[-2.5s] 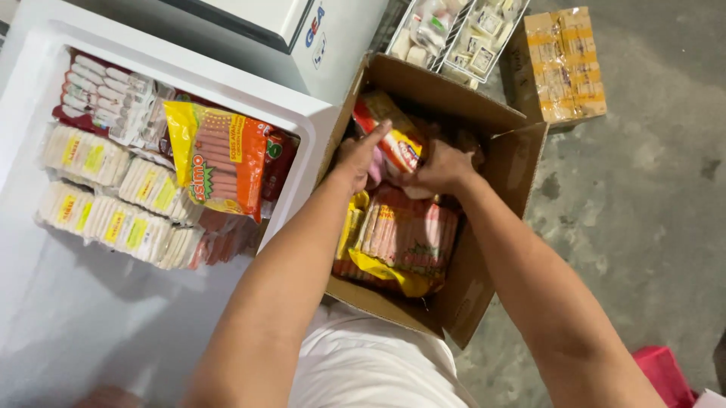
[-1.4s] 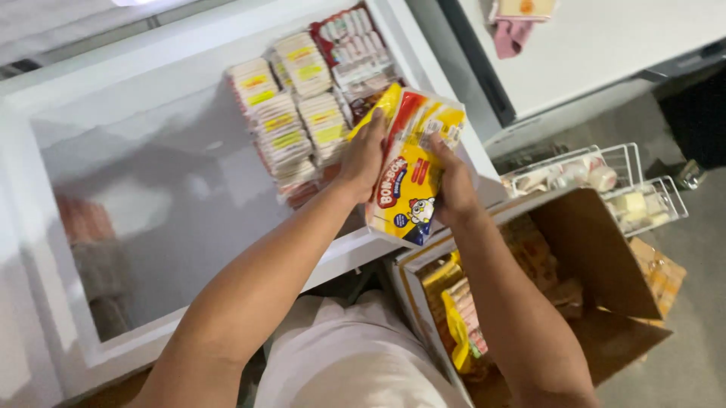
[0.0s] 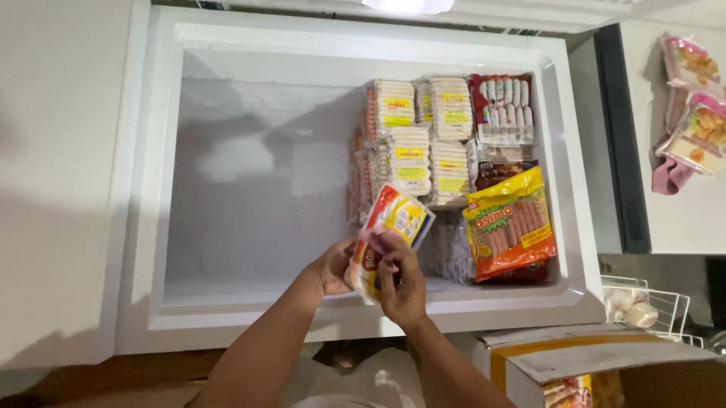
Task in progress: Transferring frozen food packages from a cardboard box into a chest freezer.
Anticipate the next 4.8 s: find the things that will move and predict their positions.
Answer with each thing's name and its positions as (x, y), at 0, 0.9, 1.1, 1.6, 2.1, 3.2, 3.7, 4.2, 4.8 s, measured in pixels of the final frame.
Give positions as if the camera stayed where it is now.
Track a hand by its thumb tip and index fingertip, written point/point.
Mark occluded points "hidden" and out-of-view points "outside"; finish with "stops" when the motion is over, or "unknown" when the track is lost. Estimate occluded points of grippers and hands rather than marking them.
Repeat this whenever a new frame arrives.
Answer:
yellow Bon-Bon sausage pack: (388, 240) (392, 235) (371, 197) (404, 223) (378, 203) (384, 249) (390, 241) (388, 247) (383, 249)
small pink cloth: (381, 246) (435, 191) (376, 216) (389, 215) (401, 214) (429, 232) hidden hidden (405, 258)
left hand: (365, 234)/(391, 246) (373, 221)/(402, 236) (349, 197)/(378, 205) (385, 217)/(400, 218) (380, 209)/(385, 210) (366, 265)/(376, 227) (381, 250)/(389, 221) (384, 244)/(388, 230) (386, 245)/(388, 230)
right hand: (384, 260)/(386, 246) (413, 199)/(413, 184) (378, 245)/(382, 221) (451, 198)/(410, 189) (394, 225)/(385, 228) (422, 247)/(417, 236) (413, 258)/(411, 246) (415, 252)/(412, 243) (409, 259)/(406, 246)

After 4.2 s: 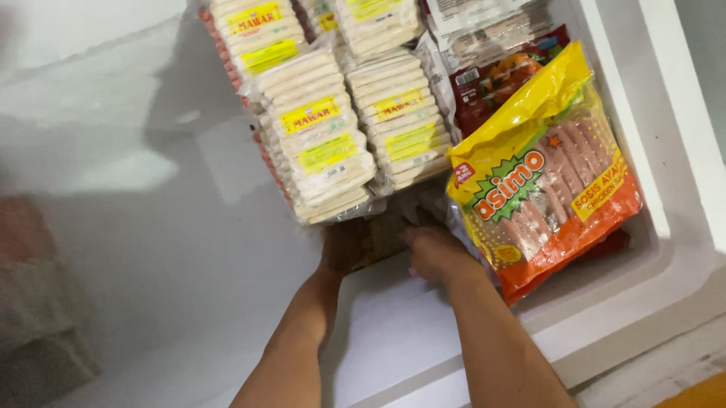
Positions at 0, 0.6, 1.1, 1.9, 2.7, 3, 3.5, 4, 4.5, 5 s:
yellow Bon-Bon sausage pack: (380, 240) (375, 243) (370, 245) (361, 241) (380, 249) (402, 280) stops
yellow Bon-Bon sausage pack: hidden hidden hidden hidden outside outside outside (714, 381) outside (718, 381)
small pink cloth: hidden (402, 269) (391, 262) hidden hidden hidden outside outside outside outside
left hand: (369, 245)/(369, 222) (375, 242)/(371, 218) (382, 245)/(372, 220) (399, 274)/(388, 260) (488, 318)/(488, 282) outside outside (709, 340)/(636, 278) outside/(674, 304) (685, 327)/(605, 291)
right hand: (414, 257)/(407, 240) (410, 270)/(400, 246) (400, 277)/(387, 249) (396, 269)/(390, 243) outside/(628, 357) outside outside outside outside outside

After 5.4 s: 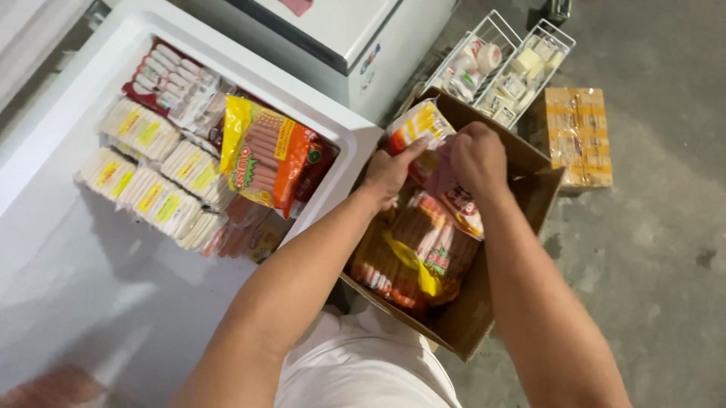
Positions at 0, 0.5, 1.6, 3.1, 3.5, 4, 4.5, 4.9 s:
yellow Bon-Bon sausage pack: (437, 168) (281, 143) (51, 318) (135, 293) (132, 284) (168, 281) (221, 265) (244, 260)
small pink cloth: (446, 164) (292, 106) (77, 282) (146, 262) (150, 249) (173, 232) (211, 236) (212, 235)
left hand: (423, 142)/(421, 152) (208, 85)/(266, 94) outside/(35, 284) (99, 298)/(136, 276) (122, 298)/(147, 269) (181, 310)/(143, 282) (219, 288)/(204, 262) (240, 280)/(234, 262)
right hand: (454, 139)/(457, 141) (273, 70)/(295, 85) (64, 294)/(65, 267) (133, 251)/(137, 259) (143, 242)/(128, 250) (162, 231)/(160, 224) (213, 236)/(189, 216) (213, 238)/(192, 212)

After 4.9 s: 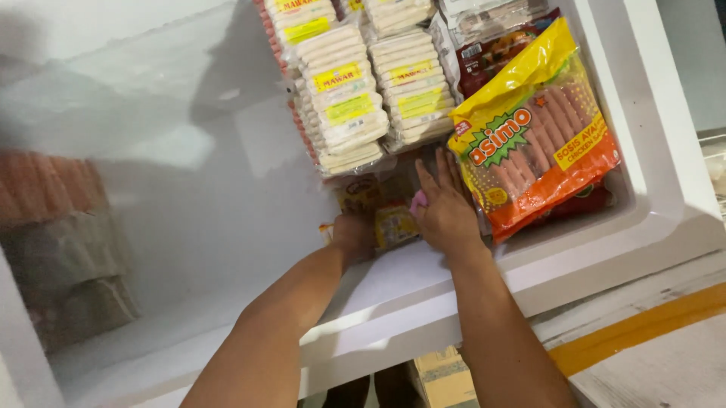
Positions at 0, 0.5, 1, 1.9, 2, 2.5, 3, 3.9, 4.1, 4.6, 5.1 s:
yellow Bon-Bon sausage pack: (381, 228) (377, 223) (379, 218) (372, 222) (371, 220) (389, 223) (393, 228) (404, 241) stops
yellow Bon-Bon sausage pack: hidden hidden hidden hidden hidden hidden hidden hidden hidden (682, 308) (618, 318)
small pink cloth: (419, 203) (414, 198) (411, 195) (405, 200) (408, 197) (417, 199) (532, 242) outside outside hidden hidden
left hand: (368, 250)/(369, 222) (372, 229)/(371, 202) (383, 223)/(385, 210) (362, 216)/(345, 218) (362, 214)/(336, 216) (373, 239)/(352, 212) (430, 233)/(420, 220) outside outside (699, 342)/(633, 303) (656, 401)/(667, 317)
right hand: (414, 205)/(418, 157) (409, 200)/(413, 152) (405, 195)/(412, 160) (402, 201)/(406, 167) (405, 202)/(407, 168) (415, 198)/(428, 167) (455, 216)/(475, 178) outside outside (707, 372)/(693, 375) (596, 346)/(598, 339)

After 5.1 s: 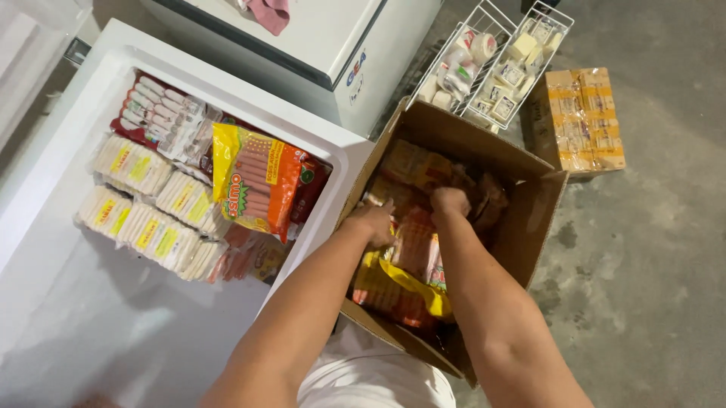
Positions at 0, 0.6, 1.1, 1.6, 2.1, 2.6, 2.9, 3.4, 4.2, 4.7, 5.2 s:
yellow Bon-Bon sausage pack: (397, 206) (392, 203) (393, 206) (400, 199) (395, 200) (390, 200) (402, 206) (435, 171) (416, 225) (367, 193) (227, 187)
left hand: (394, 245)/(391, 197) (369, 219)/(373, 200) (374, 219)/(377, 192) (391, 182)/(388, 184) (420, 163)/(420, 164) (374, 197)/(371, 192) (388, 199)/(385, 197) (440, 162)/(418, 122) (410, 197)/(413, 187) (335, 143)/(375, 149) (186, 182)/(224, 165)
right hand: (440, 214)/(442, 208) (398, 209)/(398, 215) (395, 234)/(393, 226) (400, 211)/(406, 188) (392, 209)/(402, 195) (389, 208)/(399, 198) (396, 220)/(403, 192) (440, 165)/(441, 146) (385, 162)/(377, 133) (303, 118)/(311, 65) (144, 183)/(80, 140)

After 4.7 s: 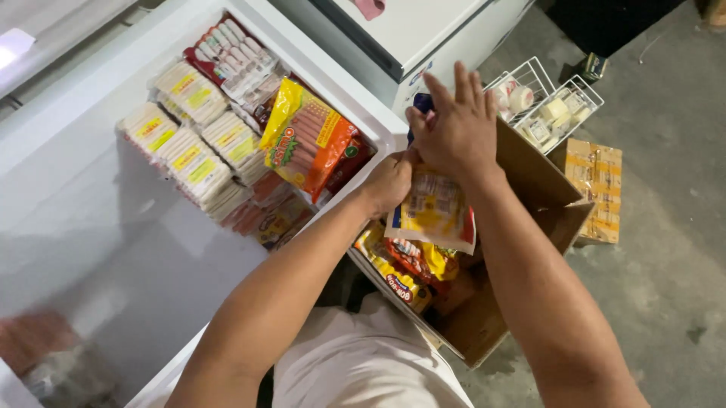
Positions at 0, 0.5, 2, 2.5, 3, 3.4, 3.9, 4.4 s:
yellow Bon-Bon sausage pack: (436, 187) (324, 151) (227, 279) (224, 266) (244, 248) (227, 253) (251, 268) (278, 255)
small pink cloth: hidden hidden (232, 236) (230, 238) (249, 225) (263, 215) (279, 203) (292, 201)
left hand: (415, 144)/(439, 161) (284, 140)/(314, 138) (196, 276)/(217, 255) (194, 265)/(217, 245) (255, 247)/(217, 229) (243, 253)/(194, 241) (266, 272)/(238, 249) (290, 256)/(291, 239)
right hand: (412, 109)/(429, 74) (274, 121)/(245, 71) (227, 249)/(227, 244) (228, 248)/(227, 256) (239, 212)/(226, 226) (230, 235)/(231, 227) (274, 212)/(276, 204) (293, 203)/(285, 198)

